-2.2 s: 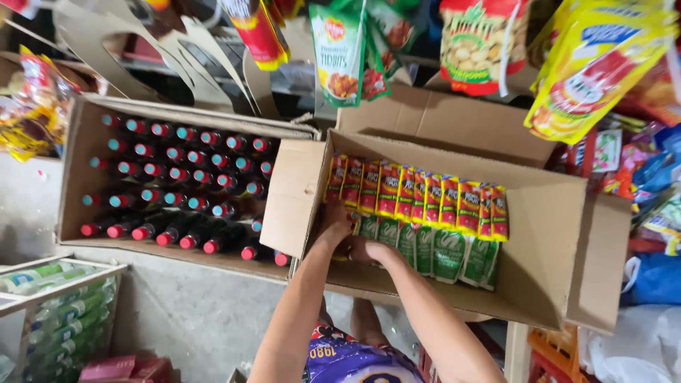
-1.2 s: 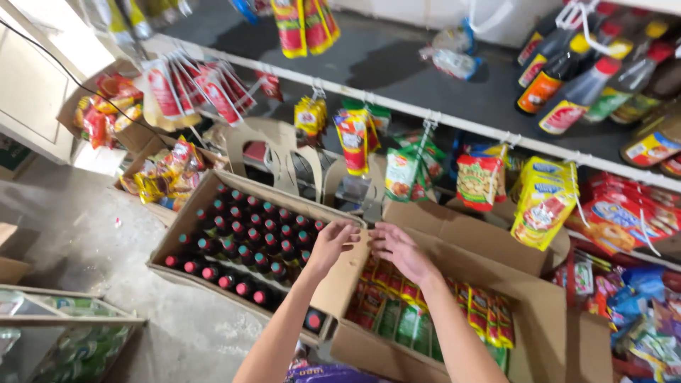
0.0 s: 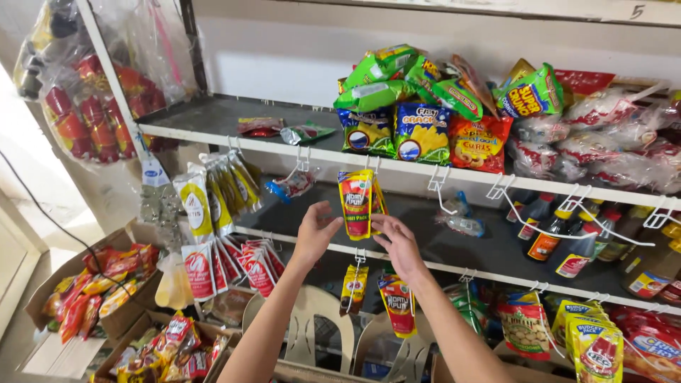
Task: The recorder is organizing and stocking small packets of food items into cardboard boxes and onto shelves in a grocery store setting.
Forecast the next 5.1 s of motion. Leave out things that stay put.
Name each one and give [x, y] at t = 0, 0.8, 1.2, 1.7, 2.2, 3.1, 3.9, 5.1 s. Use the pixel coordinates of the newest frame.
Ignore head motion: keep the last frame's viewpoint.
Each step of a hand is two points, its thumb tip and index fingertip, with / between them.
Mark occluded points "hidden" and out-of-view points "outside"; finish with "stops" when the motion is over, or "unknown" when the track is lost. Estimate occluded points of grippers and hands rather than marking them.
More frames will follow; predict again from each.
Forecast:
red and yellow soy sauce pouch: [356, 203] [346, 204] [355, 213] [358, 226] [370, 242] [466, 349] outside outside
left hand: [340, 220]/[329, 204] [350, 230]/[334, 204] [342, 232]/[343, 223] [341, 194]/[359, 198] [346, 211]/[365, 213] [446, 305]/[466, 310] outside outside
right hand: [389, 220]/[377, 217] [373, 218]/[363, 209] [355, 238]/[354, 226] [356, 255]/[356, 245] [376, 281]/[375, 260] [480, 380]/[462, 375] outside outside

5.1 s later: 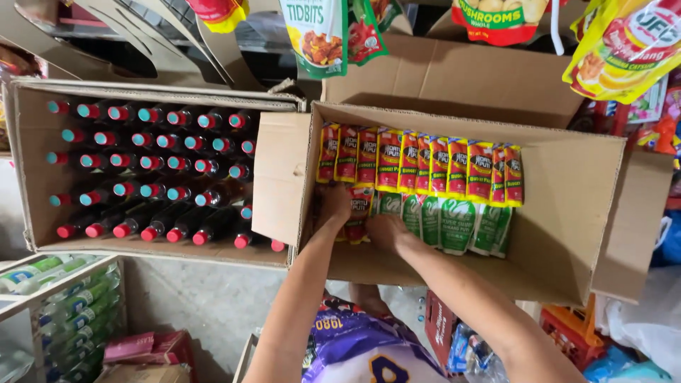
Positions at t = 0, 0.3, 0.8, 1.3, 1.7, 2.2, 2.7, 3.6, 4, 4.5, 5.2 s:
red and yellow soy sauce pouch: [359, 211] [359, 208] [352, 209] [353, 205] [353, 200] [351, 192] [349, 226] stops
left hand: [347, 196]/[342, 182] [352, 186]/[347, 185] [347, 184]/[340, 185] [347, 195]/[338, 186] [346, 203]/[339, 193] [348, 208]/[341, 199] [361, 198]/[353, 193] [161, 270]/[172, 243] [22, 305]/[43, 272] outside unknown
right hand: [374, 233]/[373, 232] [371, 226]/[366, 226] [366, 195]/[363, 181] [368, 187]/[372, 180] [358, 179]/[369, 175] [372, 192]/[347, 168] [378, 199]/[369, 183] [234, 265]/[220, 248] [136, 296]/[125, 278] outside unknown

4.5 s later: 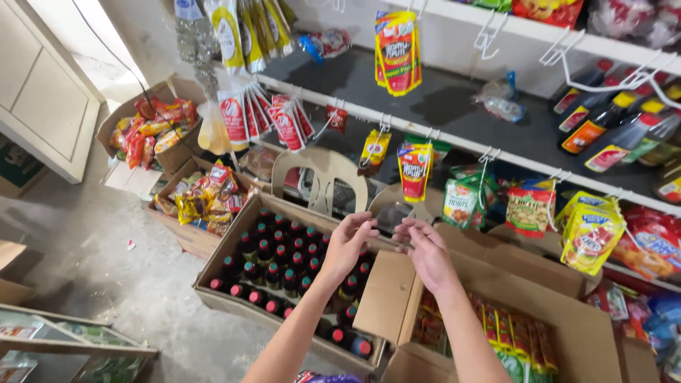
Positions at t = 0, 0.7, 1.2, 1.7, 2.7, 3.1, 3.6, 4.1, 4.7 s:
red and yellow soy sauce pouch: [397, 51] [397, 51] [395, 59] [391, 61] [379, 93] [377, 118] [426, 174] [531, 258] [528, 321]
left hand: [367, 224]/[371, 215] [380, 98]/[375, 84] [386, 62]/[374, 50] [385, 67]/[378, 58] [361, 32]/[387, 42] [364, 46]/[397, 56] [440, 136]/[451, 133] [555, 225]/[559, 221] [548, 310]/[550, 309]
right hand: [414, 229]/[405, 223] [419, 78]/[429, 62] [399, 80]/[421, 51] [391, 73]/[397, 71] [384, 84]/[386, 79] [379, 128]/[385, 115] [406, 193]/[403, 187] [522, 277]/[512, 272] [543, 338]/[534, 326]

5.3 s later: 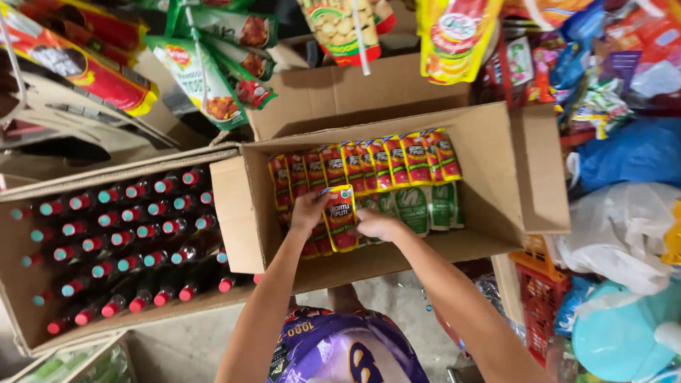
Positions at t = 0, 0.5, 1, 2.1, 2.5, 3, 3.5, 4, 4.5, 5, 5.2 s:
left hand: [329, 194]/[328, 196] [333, 194]/[327, 191] [331, 193]/[316, 192] [332, 225]/[323, 184] [318, 201]/[302, 181] [153, 195]/[140, 164] outside outside outside unknown
right hand: [349, 233]/[344, 223] [347, 231]/[344, 227] [344, 211]/[343, 202] [362, 203]/[348, 191] [334, 193]/[331, 192] [177, 185]/[169, 181] outside outside outside outside outside

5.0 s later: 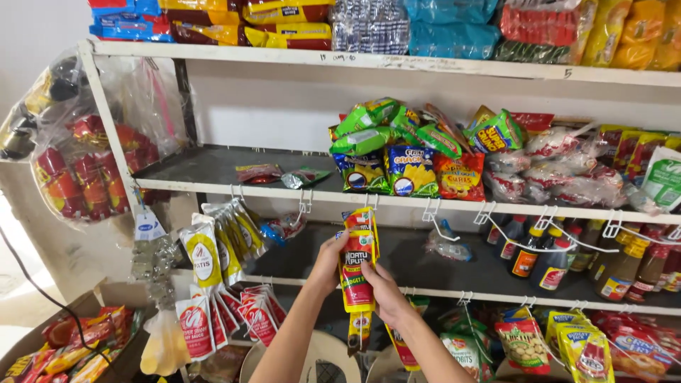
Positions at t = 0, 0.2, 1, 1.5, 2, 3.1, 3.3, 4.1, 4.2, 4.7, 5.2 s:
red and yellow soy sauce pouch: [356, 269] [356, 276] [372, 293] [428, 311] [527, 354] outside outside outside outside outside outside
left hand: [346, 231]/[358, 234] [345, 230]/[361, 227] [359, 242]/[383, 243] [418, 278]/[430, 280] [525, 339]/[526, 334] outside outside outside outside outside outside
right hand: [364, 262]/[353, 260] [365, 268]/[353, 266] [368, 332]/[354, 313] [418, 348]/[412, 335] outside outside outside outside outside outside outside

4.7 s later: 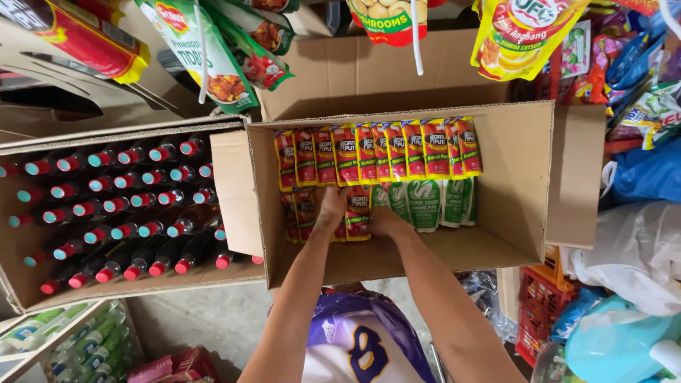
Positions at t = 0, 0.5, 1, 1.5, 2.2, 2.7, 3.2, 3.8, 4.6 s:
red and yellow soy sauce pouch: [358, 212] [364, 208] [365, 208] [366, 206] [367, 217] [368, 215] [371, 205] [365, 233] hidden
left hand: [351, 188]/[347, 185] [357, 217]/[343, 208] [338, 221]/[334, 217] [336, 219]/[333, 211] [336, 213]/[330, 194] [336, 213]/[332, 194] [333, 208]/[332, 193] [336, 212]/[334, 206] [111, 201]/[113, 184]
right hand: [361, 232]/[370, 223] [359, 238]/[361, 226] [355, 229]/[365, 225] [359, 225]/[365, 222] [377, 197]/[356, 187] [370, 201]/[367, 199] [374, 208]/[373, 200] [358, 224]/[361, 220] [188, 206]/[170, 190]

